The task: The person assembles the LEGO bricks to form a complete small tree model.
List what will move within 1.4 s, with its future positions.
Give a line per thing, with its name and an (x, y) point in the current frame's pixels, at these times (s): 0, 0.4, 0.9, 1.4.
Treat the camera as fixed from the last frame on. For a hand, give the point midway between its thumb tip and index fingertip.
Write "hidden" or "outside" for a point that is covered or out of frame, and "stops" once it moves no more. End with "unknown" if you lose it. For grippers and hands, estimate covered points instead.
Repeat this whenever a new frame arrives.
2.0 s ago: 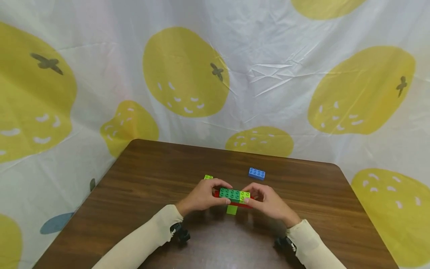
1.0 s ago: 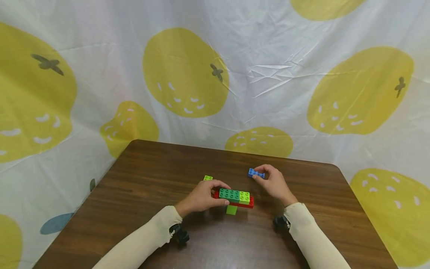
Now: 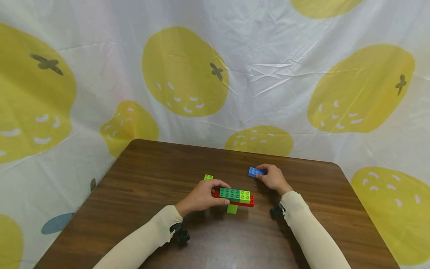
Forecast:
blue rectangular LEGO brick: (257, 173) (255, 172) (248, 173) (241, 182)
right hand: (256, 169) (254, 168) (248, 171) (242, 179)

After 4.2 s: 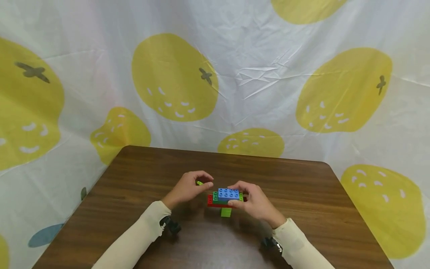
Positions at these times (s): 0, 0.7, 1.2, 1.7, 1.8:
small lime green LEGO brick: (200, 183) (202, 183) (202, 184) (207, 178) (210, 178)

